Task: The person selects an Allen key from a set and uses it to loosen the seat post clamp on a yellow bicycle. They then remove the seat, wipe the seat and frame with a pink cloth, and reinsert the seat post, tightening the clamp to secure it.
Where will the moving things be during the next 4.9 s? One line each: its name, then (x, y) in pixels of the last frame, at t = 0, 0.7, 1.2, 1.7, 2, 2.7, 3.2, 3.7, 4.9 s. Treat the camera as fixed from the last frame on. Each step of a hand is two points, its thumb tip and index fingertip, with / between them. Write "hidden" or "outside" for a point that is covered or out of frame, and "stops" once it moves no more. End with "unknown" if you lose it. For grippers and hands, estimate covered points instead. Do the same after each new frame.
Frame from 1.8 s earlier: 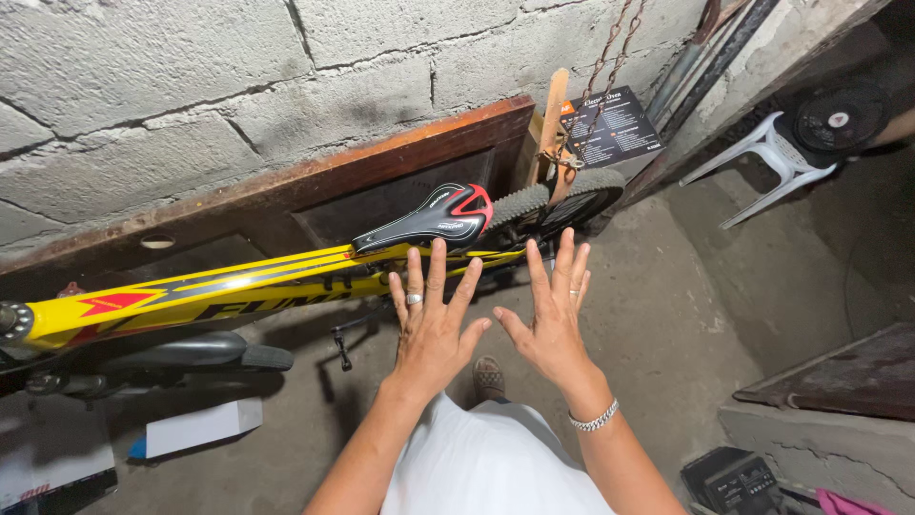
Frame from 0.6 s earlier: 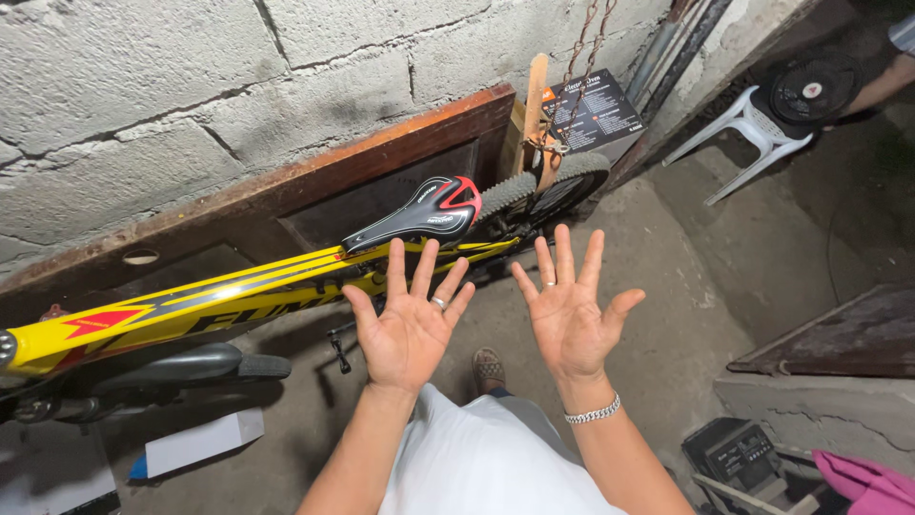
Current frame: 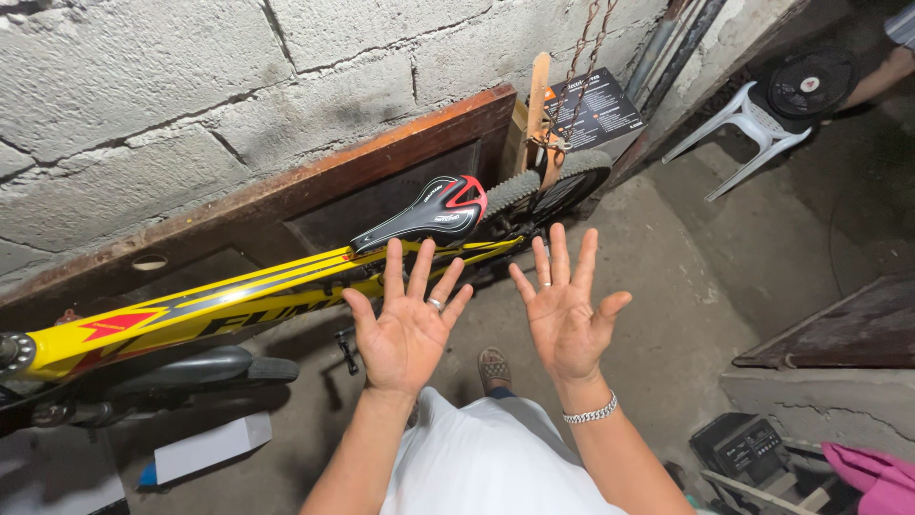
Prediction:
Allen key set in blue and grey holder: hidden hidden outside outside outside outside outside outside (534, 341)
left hand: (342, 293)/(395, 237) (518, 348)/(525, 284) (610, 376)/(596, 298) (561, 431)/(572, 401) (536, 426)/(542, 402) (545, 418)/(550, 392) (560, 424)/(563, 400) (578, 427)/(580, 403) (506, 376)/(515, 366)
right hand: (632, 299)/(589, 227) (527, 338)/(568, 276) (605, 378)/(663, 330) (707, 508)/(716, 501) outside outside outside outside (531, 348)/(526, 325)

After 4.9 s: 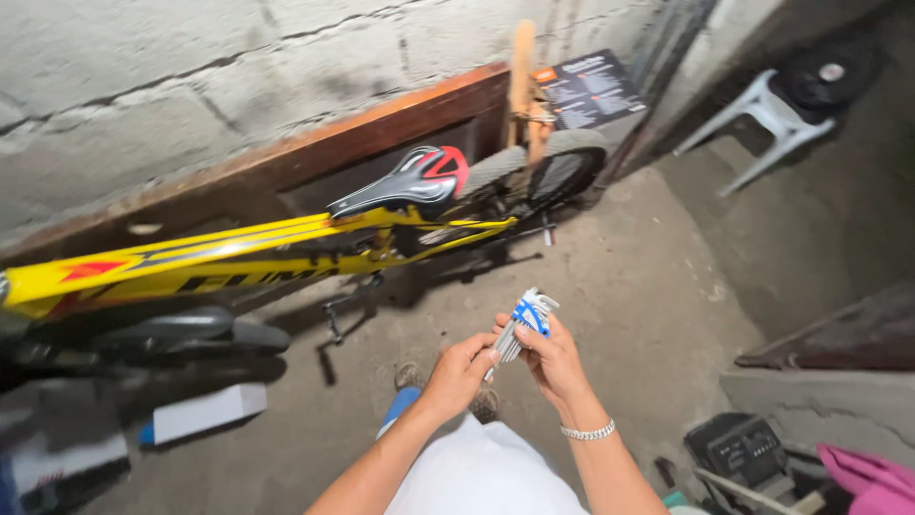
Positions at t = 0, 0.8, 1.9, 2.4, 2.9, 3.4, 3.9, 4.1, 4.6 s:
Allen key set in blue and grey holder: (525, 320) (428, 310) (440, 304) (450, 305) (442, 306) (430, 309) (405, 318) stops
left hand: (496, 354)/(505, 345) (388, 367)/(394, 336) (405, 351)/(402, 335) (397, 333)/(398, 334) (402, 349)/(403, 348) (393, 352)/(396, 355) (365, 313)/(371, 299) (374, 313)/(381, 305) (378, 313)/(375, 312)
right hand: (521, 327)/(518, 306) (429, 322)/(429, 301) (433, 322)/(444, 280) (437, 312)/(446, 289) (423, 314)/(432, 288) (411, 308)/(422, 285) (394, 328)/(401, 294) (395, 333)/(400, 297) (401, 321)/(403, 303)

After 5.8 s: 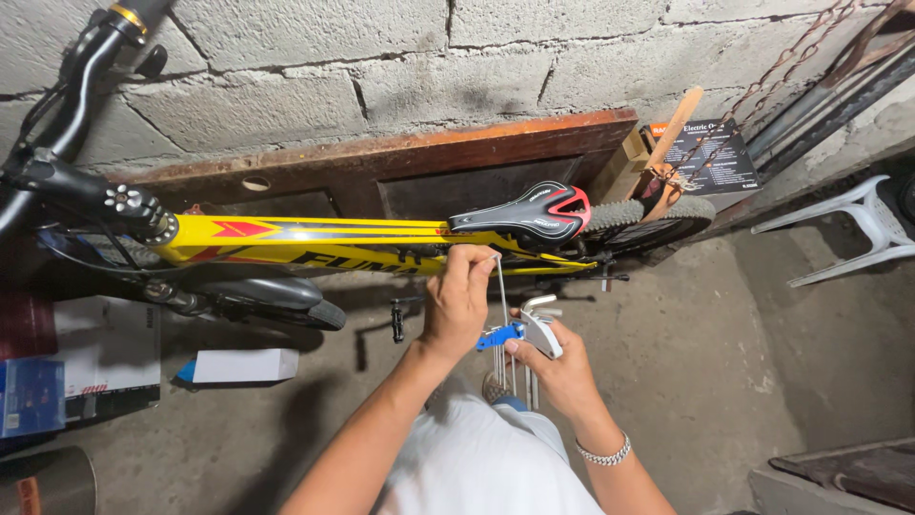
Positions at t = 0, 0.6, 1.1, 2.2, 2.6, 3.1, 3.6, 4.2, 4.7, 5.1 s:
Allen key set in blue and grey holder: (520, 339) (519, 336) (563, 256) (536, 205) (531, 196) stops
single silver Allen key: (502, 288) (482, 269) (459, 279) (460, 296) (461, 295) (428, 290) (409, 256) (410, 291) (403, 293) hidden
left hand: (487, 258)/(485, 254) (474, 245)/(472, 228) (458, 293)/(461, 285) (461, 312)/(463, 303) (464, 316)/(467, 306) (422, 299)/(420, 286) (365, 244)/(371, 231) (373, 240)/(371, 220) (376, 238)/(374, 228) (384, 241)/(379, 230)
right hand: (511, 343)/(511, 317) (509, 339)/(511, 314) (564, 258)/(563, 231) (540, 197)/(567, 173) (484, 282)/(482, 271) (437, 279)/(431, 282) (414, 253)/(417, 250) (415, 254)/(420, 241) (402, 269)/(402, 262) (399, 261)/(402, 260)

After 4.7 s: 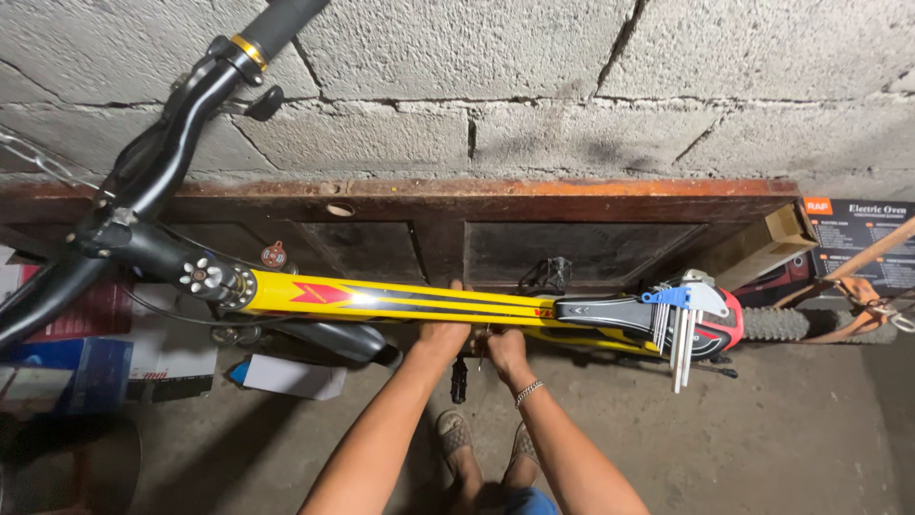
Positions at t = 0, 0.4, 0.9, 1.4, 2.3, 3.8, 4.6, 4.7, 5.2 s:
left hand: (468, 303)/(466, 289) (473, 302)/(468, 289) (474, 302)/(470, 290) (473, 301)/(468, 295) (482, 311)/(490, 284) (464, 357)/(464, 350) (477, 300)/(475, 282) (477, 300)/(475, 288) (476, 300)/(472, 291)
right hand: (483, 330)/(484, 322) (485, 326)/(487, 323) (498, 324)/(503, 313) (503, 305)/(510, 298) (497, 314)/(501, 305) (527, 319)/(525, 312) (523, 313)/(521, 311) stops

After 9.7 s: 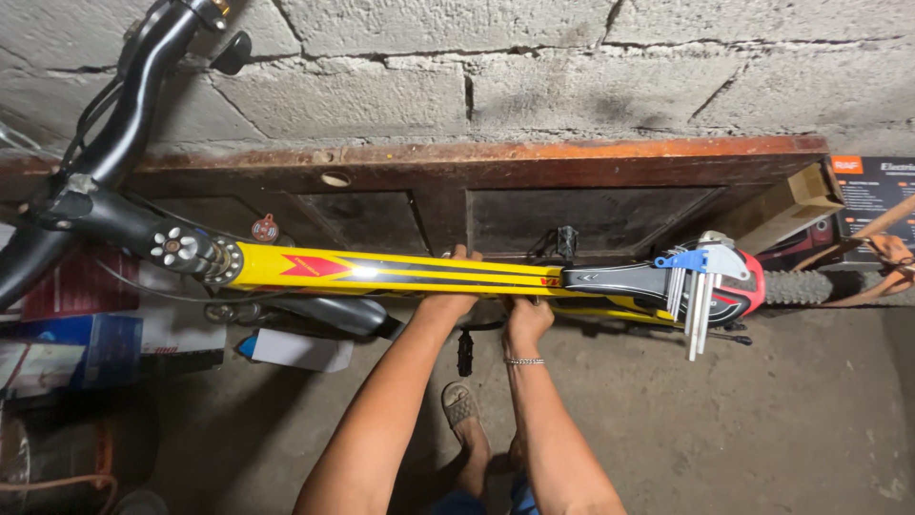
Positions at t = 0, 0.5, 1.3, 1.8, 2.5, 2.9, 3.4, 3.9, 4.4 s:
left hand: (482, 275)/(475, 263) (477, 277)/(471, 268) (476, 269)/(471, 265) (483, 295)/(481, 292) (508, 275)/(507, 275) stops
right hand: (517, 285)/(523, 278) (515, 288)/(521, 280) (520, 285)/(527, 277) (523, 274)/(528, 268) (533, 284)/(533, 287) (532, 284)/(534, 275) (530, 280)/(530, 275) (531, 295)/(534, 284) (536, 295)/(536, 286)

